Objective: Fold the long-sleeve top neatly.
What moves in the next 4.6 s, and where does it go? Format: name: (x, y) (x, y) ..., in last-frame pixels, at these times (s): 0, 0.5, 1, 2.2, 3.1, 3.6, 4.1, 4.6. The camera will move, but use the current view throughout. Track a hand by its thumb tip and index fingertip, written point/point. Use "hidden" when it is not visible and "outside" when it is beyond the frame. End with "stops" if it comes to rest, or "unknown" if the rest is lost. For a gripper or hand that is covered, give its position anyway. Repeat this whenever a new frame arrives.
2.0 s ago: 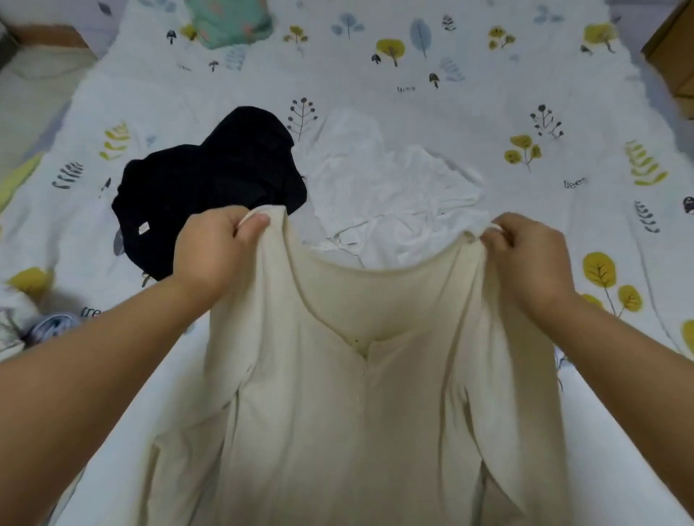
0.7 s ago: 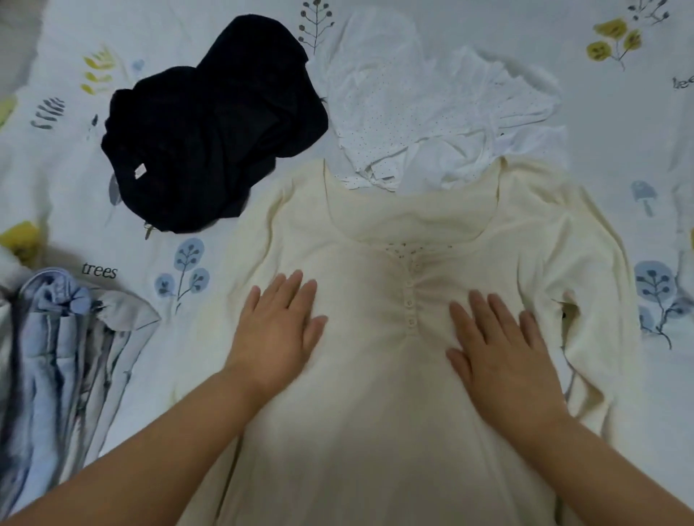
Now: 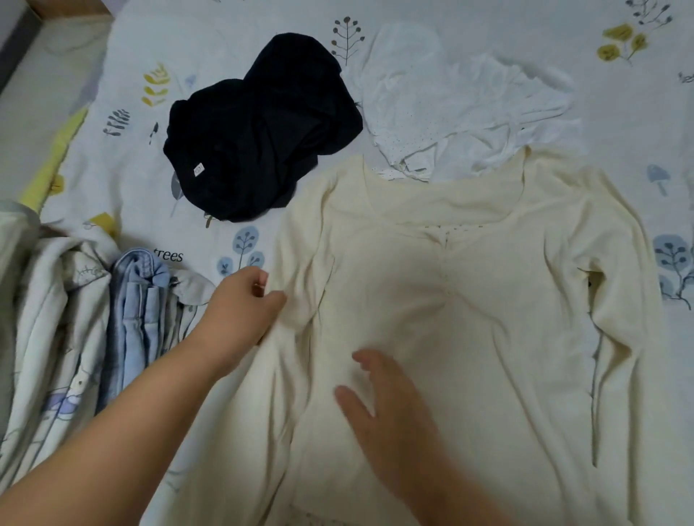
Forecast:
off-white long-sleeve top: (434, 363) (447, 361) (444, 350) (436, 354) (440, 362) (462, 353) (435, 359) (440, 355)
left hand: (278, 292)/(271, 297) (316, 286)/(325, 291) (361, 237)/(385, 213) (392, 212)/(388, 205) (471, 352)/(476, 337) (584, 351)/(589, 379) (417, 301)/(412, 315) (375, 335)/(378, 335)
right hand: (333, 388)/(347, 347) (432, 351)/(458, 330) (370, 385)/(370, 349) (560, 473)/(545, 481) (666, 407)/(687, 397) (671, 372)/(675, 380) (532, 423)/(506, 400) (456, 388)/(449, 379)

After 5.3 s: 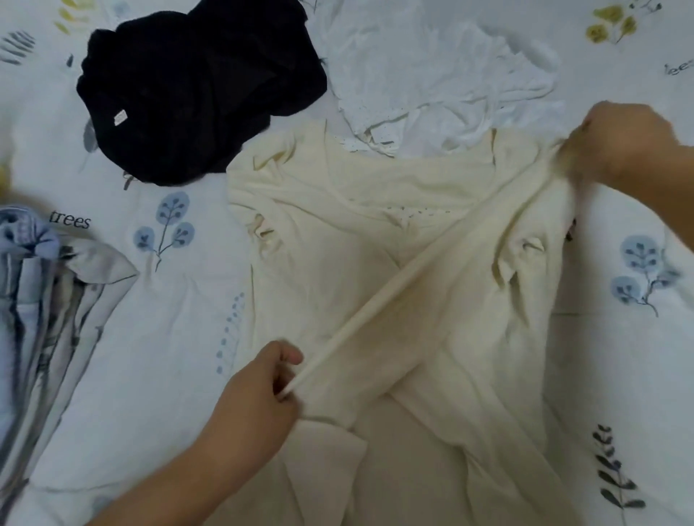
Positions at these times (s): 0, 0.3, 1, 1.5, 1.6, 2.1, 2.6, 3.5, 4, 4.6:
off-white long-sleeve top: (396, 347) (398, 352) (389, 356) (391, 357) (392, 354) (396, 339) (397, 240) (399, 238) (392, 367) (394, 352)
left hand: (284, 401)/(307, 366) (323, 382)/(285, 373) (261, 460)/(292, 409) outside/(271, 467) outside/(275, 480) (253, 432)/(292, 431) (292, 144)/(296, 140) (282, 224)/(254, 206) (241, 340)/(234, 346) (366, 345)/(354, 292)
right hand: (578, 138)/(597, 135) (461, 275)/(454, 257) (342, 489)/(347, 419) outside/(483, 500) outside/(490, 506) (564, 460)/(534, 449) (538, 177)/(537, 173) (502, 239)/(539, 229) (529, 344)/(546, 362) (436, 338)/(458, 296)

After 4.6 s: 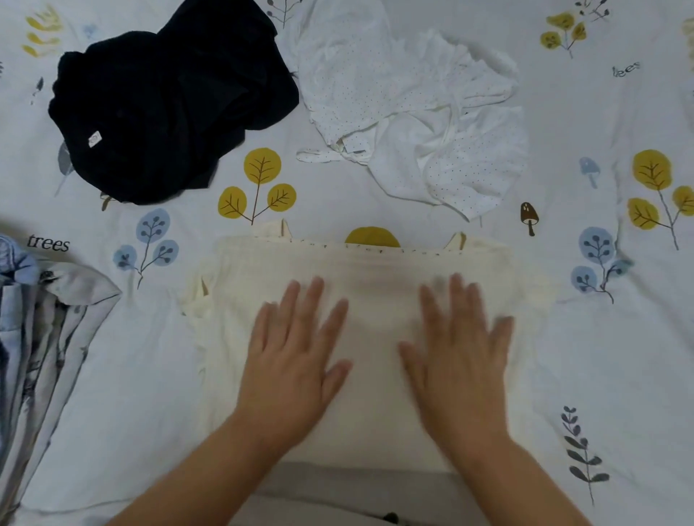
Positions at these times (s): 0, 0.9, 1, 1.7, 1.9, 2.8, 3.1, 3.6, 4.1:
off-white long-sleeve top: (371, 352) (345, 367) (320, 372) (251, 350) (267, 348) (270, 391) (201, 399) outside outside
left hand: (344, 348)/(331, 297) (232, 348)/(254, 324) (215, 341)/(240, 332) (199, 294)/(159, 244) (266, 356)/(239, 304) (218, 363)/(192, 293) outside unknown
right hand: (409, 336)/(429, 295) (436, 351)/(444, 342) (364, 347)/(373, 333) (280, 348)/(288, 306) (276, 374)/(316, 315) (290, 379)/(303, 335) (169, 483)/(224, 316) unknown

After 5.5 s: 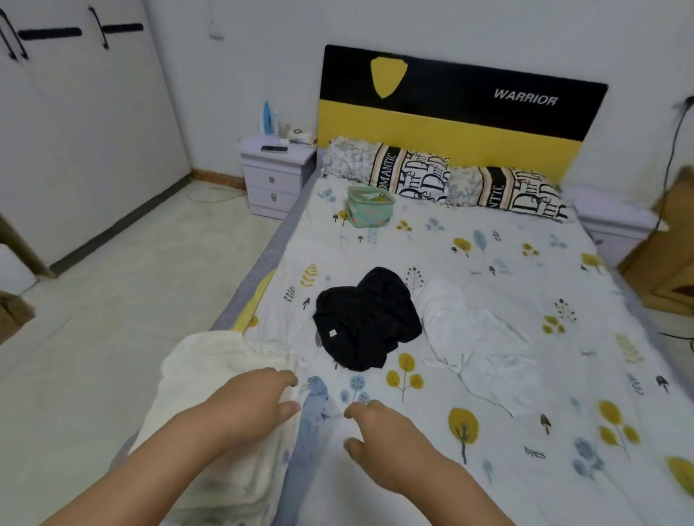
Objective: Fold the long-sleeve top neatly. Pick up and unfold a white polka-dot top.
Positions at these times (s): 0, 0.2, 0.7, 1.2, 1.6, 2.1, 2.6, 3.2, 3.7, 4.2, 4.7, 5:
white polka-dot top: (477, 345) (477, 345) (477, 345) (477, 345) (474, 347) (487, 355) (551, 351) (679, 307) outside (655, 352) outside outside
left hand: (302, 393)/(303, 369) (375, 397)/(371, 376) (457, 405)/(452, 395) (453, 384)/(454, 370) (444, 370)/(454, 356) (482, 378)/(476, 386) (573, 311)/(587, 305) (681, 249)/outside outside outside outside outside
right hand: (345, 429)/(344, 405) (426, 432)/(420, 409) (528, 435)/(518, 422) (501, 393)/(499, 375) (477, 393)/(474, 379) (508, 442)/(506, 416) (600, 342)/(612, 331) outside outside outside outside outside

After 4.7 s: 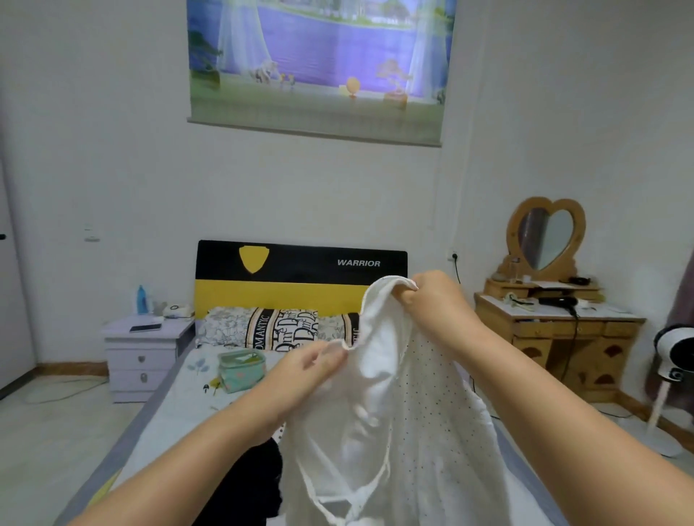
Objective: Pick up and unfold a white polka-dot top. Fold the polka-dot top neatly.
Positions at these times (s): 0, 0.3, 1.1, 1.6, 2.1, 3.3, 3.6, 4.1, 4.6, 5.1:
white polka-dot top: (396, 445) (386, 443) (318, 465) (316, 521) outside outside outside outside outside outside
left hand: (360, 357)/(353, 371) (303, 323)/(320, 338) (227, 313)/(236, 326) (280, 370)/(268, 381) (261, 414)/(255, 417) (298, 486)/(288, 491) (304, 513)/(300, 524) outside (288, 525)/outside outside
right hand: (402, 291)/(415, 303) (408, 314)/(422, 330) (448, 373)/(431, 377) (450, 406)/(461, 419) (480, 423)/(491, 439) (469, 478)/(488, 490) (421, 508)/(432, 521) outside (400, 515)/(400, 522) outside

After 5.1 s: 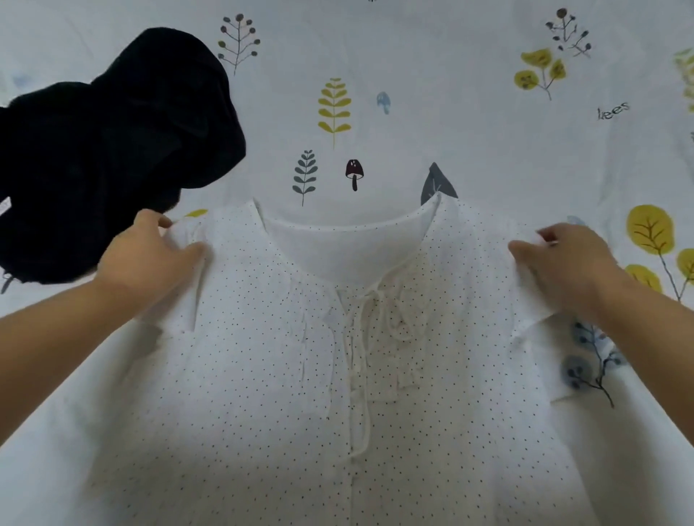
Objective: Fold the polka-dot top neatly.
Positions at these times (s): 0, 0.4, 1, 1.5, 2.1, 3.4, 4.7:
white polka-dot top: (347, 407) (350, 412) (355, 400) (357, 361) (359, 403) (339, 424) (341, 264)
left hand: (202, 239)/(165, 222) (199, 233)/(174, 243) (213, 223)/(202, 236) (268, 255)/(256, 214) (190, 423)/(166, 370) outside/(220, 504) (212, 208)/(220, 192)
right hand: (510, 239)/(521, 259) (486, 246)/(497, 232) (450, 227)/(463, 239) (408, 246)/(429, 205) (537, 423)/(547, 377) outside/(464, 508) (456, 210)/(459, 196)

